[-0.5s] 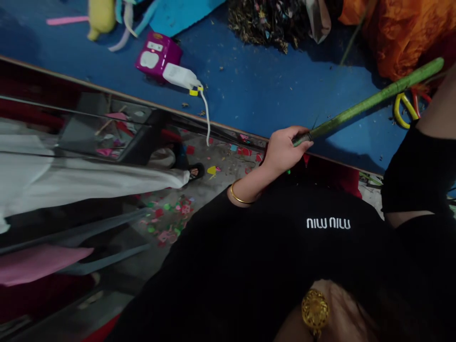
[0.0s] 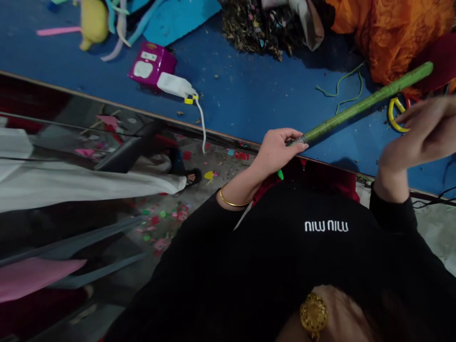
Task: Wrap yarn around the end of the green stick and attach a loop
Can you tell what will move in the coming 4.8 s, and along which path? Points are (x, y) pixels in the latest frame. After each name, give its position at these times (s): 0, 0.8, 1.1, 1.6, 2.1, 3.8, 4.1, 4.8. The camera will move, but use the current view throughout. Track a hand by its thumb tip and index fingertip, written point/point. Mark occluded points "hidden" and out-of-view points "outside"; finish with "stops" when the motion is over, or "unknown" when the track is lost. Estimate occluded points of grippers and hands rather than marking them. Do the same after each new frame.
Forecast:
green yarn strand: (342, 90) (345, 96) (352, 96) (349, 100) (343, 88) (351, 59) (339, 96) (311, 145)
left hand: (306, 146)/(305, 142) (307, 140)/(306, 137) (306, 141)/(307, 134) (305, 139)/(307, 132) (304, 141)/(303, 136) (306, 147)/(305, 142) (302, 143)/(302, 139) (302, 139)/(303, 136)

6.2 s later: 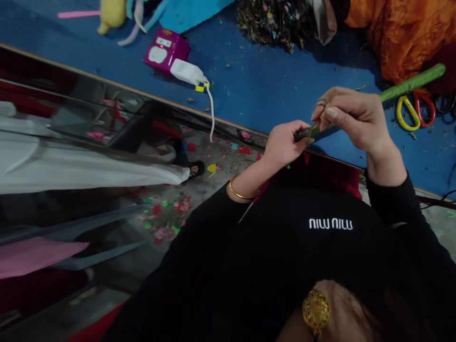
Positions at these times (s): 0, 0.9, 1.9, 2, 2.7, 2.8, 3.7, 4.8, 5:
long green stick: (381, 97) (369, 105) (365, 106) (366, 104) (367, 103) (366, 104) (373, 104) stops
green yarn strand: (315, 121) (340, 87) (337, 82) (337, 82) (295, 93) (300, 95) (304, 93) (296, 85) (297, 86)
left hand: (309, 140)/(310, 135) (307, 142)/(310, 134) (312, 140)/(313, 132) (313, 139)/(313, 132) (312, 136)/(312, 130) (313, 137)/(311, 131) (312, 140)/(310, 141) (307, 142)/(306, 123) (306, 143)/(308, 133)
right hand: (323, 110)/(322, 129) (301, 106)/(313, 121) unknown

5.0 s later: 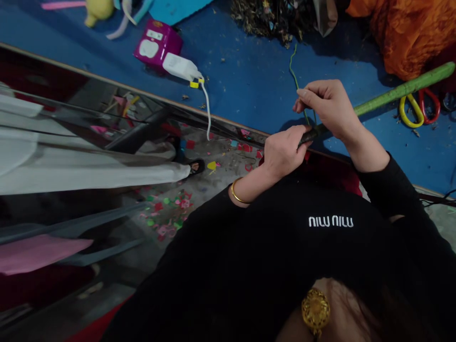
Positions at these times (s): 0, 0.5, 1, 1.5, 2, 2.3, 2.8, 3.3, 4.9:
green yarn strand: (296, 82) (319, 81) (343, 81) (343, 86) (352, 97) (351, 96) (352, 95) (313, 110) (302, 82)

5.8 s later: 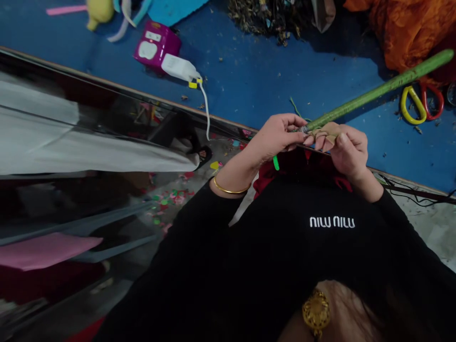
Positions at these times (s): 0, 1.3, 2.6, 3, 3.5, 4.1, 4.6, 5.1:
green yarn strand: (296, 110) (303, 112) (318, 76) (325, 79) (310, 110) (314, 134) (313, 113) (312, 120)
left hand: (311, 140)/(306, 133) (304, 137)/(306, 125) (308, 137)/(307, 131) (305, 130)/(307, 125) (305, 133)/(306, 129) (309, 131)/(308, 127) (306, 134)/(306, 126) (304, 138)/(306, 122)
right hand: (340, 136)/(322, 154) (284, 75)/(288, 100) (352, 81)/(348, 99) (307, 128)/(306, 118) (330, 132)/(321, 148) (330, 133)/(328, 154) (305, 71)/(309, 103) (276, 82)/(290, 100)

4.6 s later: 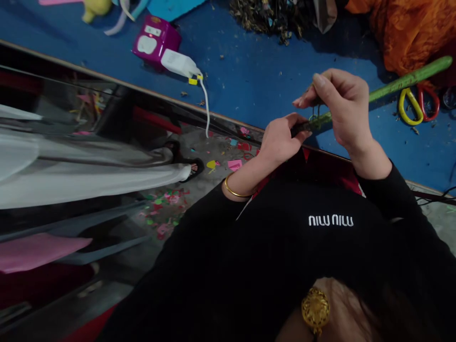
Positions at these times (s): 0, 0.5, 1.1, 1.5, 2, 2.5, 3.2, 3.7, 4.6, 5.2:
long green stick: (373, 96) (371, 97) (368, 99) (366, 96) (369, 91) (370, 94) (372, 96) (371, 97) (360, 102) (366, 94)
green yarn strand: (316, 112) (313, 119) (321, 64) (304, 83) (306, 141) (320, 156) (320, 119) (315, 115) (289, 84) (282, 91)
left hand: (307, 133)/(307, 125) (305, 137)/(307, 121) (308, 137)/(308, 129) (306, 131)/(307, 126) (305, 126)/(305, 122) (305, 135)/(306, 133) (307, 133)/(306, 131) (304, 135)/(304, 119) (307, 133)/(306, 130) (304, 124)/(305, 121)
right hand: (310, 70)/(313, 101) (279, 81)/(292, 99) outside/(361, 1) (327, 128)/(327, 132) (312, 137)/(317, 148) (329, 118)/(321, 138) (331, 109)/(324, 135) (282, 71)/(291, 97) (352, 60)/(356, 87) (300, 133)/(305, 140)

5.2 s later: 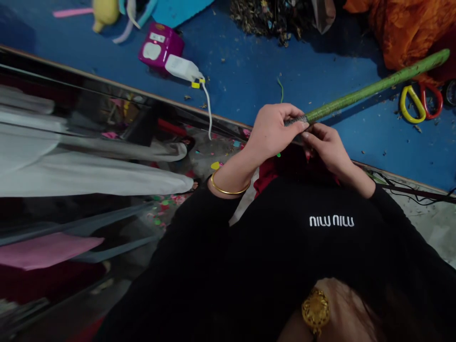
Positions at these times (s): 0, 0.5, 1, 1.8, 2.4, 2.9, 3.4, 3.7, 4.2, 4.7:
long green stick: (366, 92) (366, 94) (372, 94) (373, 95) (360, 102) (363, 91) (365, 94) (368, 94) stops
green yarn strand: (281, 91) (323, 132) (322, 153) (312, 112) (311, 61) (277, 85) (312, 134) (315, 134) (320, 132) (305, 100)
left hand: (303, 124)/(305, 121) (303, 132)/(304, 128) (307, 129)/(307, 126) (301, 134)/(305, 115) (302, 133)/(306, 122) (300, 125)/(304, 118) (299, 126)/(303, 119) (299, 128)/(303, 120) (306, 123)/(304, 119) (300, 131)/(303, 120)
right hand: (299, 133)/(305, 140) (331, 118)/(323, 142) (332, 124)/(328, 150) (288, 69)/(290, 96) outside/(323, 36) (311, 130)/(312, 119) (319, 135)/(318, 146) (325, 117)/(318, 140) (333, 117)/(326, 143) (296, 60)/(298, 90)

